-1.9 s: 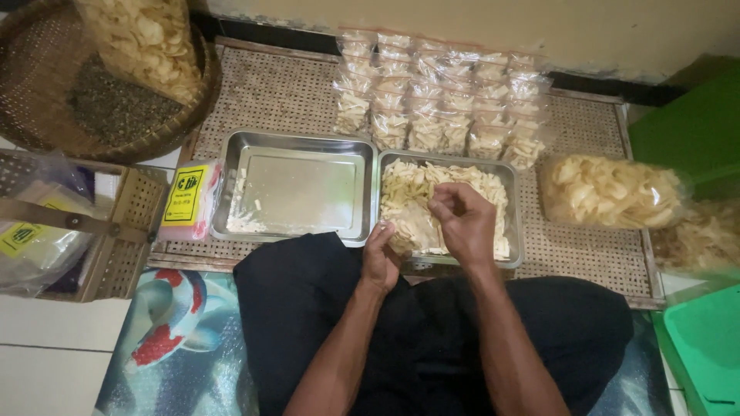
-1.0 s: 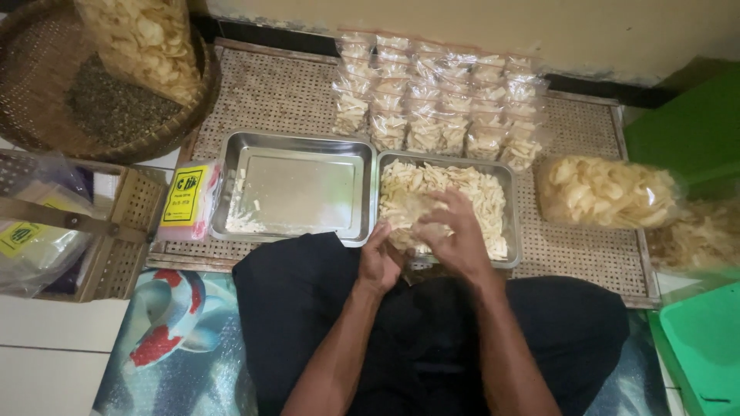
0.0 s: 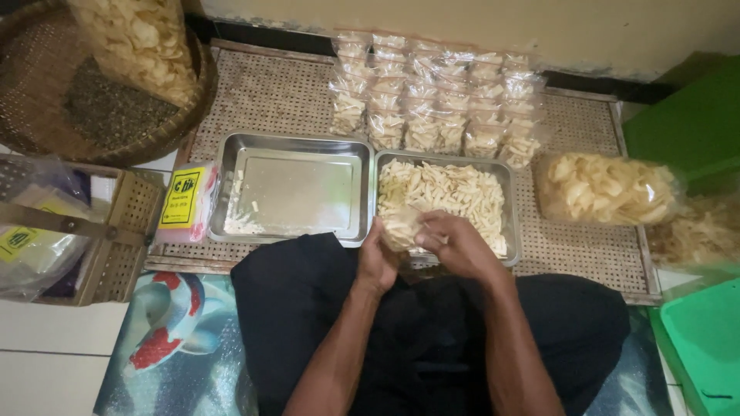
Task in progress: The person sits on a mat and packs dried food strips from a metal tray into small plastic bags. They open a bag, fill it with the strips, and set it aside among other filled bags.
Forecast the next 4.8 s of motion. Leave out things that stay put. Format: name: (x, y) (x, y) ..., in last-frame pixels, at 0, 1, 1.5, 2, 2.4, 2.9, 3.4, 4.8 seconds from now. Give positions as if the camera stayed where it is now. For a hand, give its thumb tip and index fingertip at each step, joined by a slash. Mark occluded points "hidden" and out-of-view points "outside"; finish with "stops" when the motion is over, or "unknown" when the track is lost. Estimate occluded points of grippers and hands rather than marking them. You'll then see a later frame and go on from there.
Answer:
left hand: (379, 212)/(400, 207) (370, 211)/(389, 213) (379, 211)/(389, 211) (383, 214)/(388, 214) (384, 214)/(389, 213) (386, 217)/(390, 209) (387, 226)/(382, 206) (393, 229)/(389, 216)
right hand: (414, 239)/(411, 237) (437, 225)/(440, 222) (435, 217)/(436, 214) (427, 217)/(422, 221) (413, 211)/(411, 212) (413, 221)/(423, 223) (427, 239)/(439, 219) (424, 215)/(427, 207)

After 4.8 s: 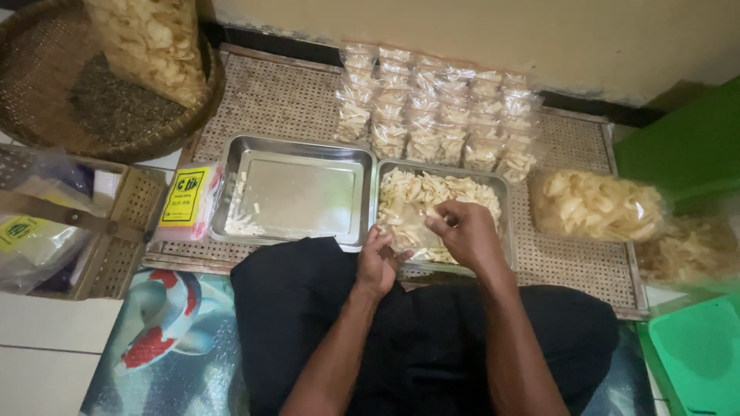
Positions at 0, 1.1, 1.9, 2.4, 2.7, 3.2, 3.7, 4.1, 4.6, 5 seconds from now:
small clear zip bag of food strips: (405, 228) (407, 231) (407, 230) (405, 229) (405, 232) (407, 238) (411, 235) (412, 235) (418, 240) (420, 237)
left hand: (393, 236)/(389, 223) (395, 235)/(391, 224) (392, 233)/(390, 223) (390, 231)/(386, 223) (394, 233)/(392, 221) (403, 236)/(399, 221) (403, 236)/(401, 220) (408, 232)/(405, 218) (413, 233)/(409, 221) (413, 235)/(410, 225)
right hand: (427, 222)/(430, 215) (433, 231)/(430, 217) (451, 205)/(454, 179) (427, 215)/(430, 215) (412, 239)/(417, 227) (413, 244)/(408, 225) (410, 240)/(410, 215) (419, 243)/(419, 218) (426, 245)/(427, 226) (428, 235)/(432, 205)

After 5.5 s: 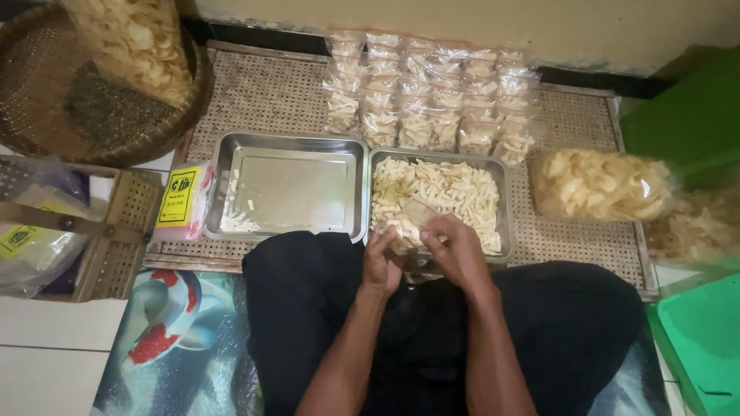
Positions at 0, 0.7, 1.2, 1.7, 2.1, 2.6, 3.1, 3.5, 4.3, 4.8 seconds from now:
small clear zip bag of food strips: (408, 228) (390, 208) (374, 201) (379, 207) (387, 210) (387, 212) (371, 206) (371, 206) (384, 210) (382, 212)
left hand: (400, 224)/(397, 210) (376, 204)/(382, 198) (355, 198)/(361, 196) (367, 202)/(367, 200) (376, 206)/(375, 198) (374, 205)/(377, 198) (355, 200)/(357, 201) (355, 202)/(355, 204) (368, 205)/(369, 203) (370, 206)/(374, 201)
right hand: (420, 232)/(420, 231) (443, 208)/(447, 206) (416, 228)/(420, 216) (434, 206)/(438, 199) (415, 190)/(418, 179) (411, 201)/(405, 189) (404, 271)/(401, 268) (387, 271)/(389, 274) (433, 190)/(437, 185) (402, 196)/(402, 192)

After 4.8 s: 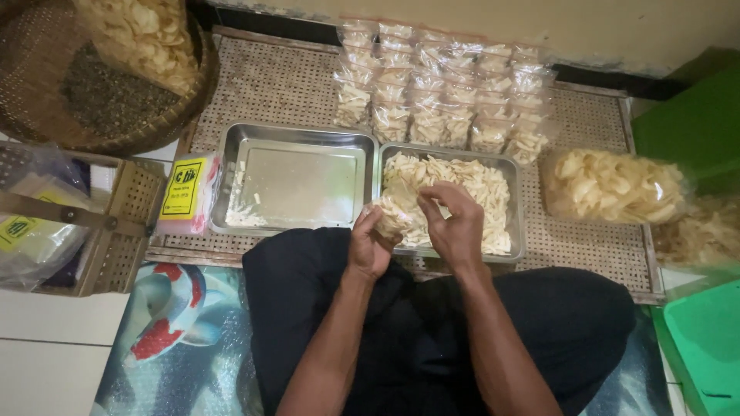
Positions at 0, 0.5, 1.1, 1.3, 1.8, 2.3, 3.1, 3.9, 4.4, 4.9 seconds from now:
left hand: (382, 205)/(385, 200) (385, 205)/(389, 204) (376, 203)/(382, 199) (376, 204)/(381, 202) (375, 205)/(378, 207) (378, 204)/(380, 206) (379, 204)/(382, 203) (391, 210)/(387, 198) (395, 211)/(388, 199) (398, 211)/(392, 201)
right hand: (418, 198)/(419, 193) (406, 210)/(406, 201) (425, 245)/(433, 217) (423, 241)/(431, 224) (433, 240)/(433, 231) (433, 242)/(438, 231) (435, 230)/(437, 222) (438, 207)/(434, 199) (442, 207)/(435, 203) (439, 211)/(436, 206)

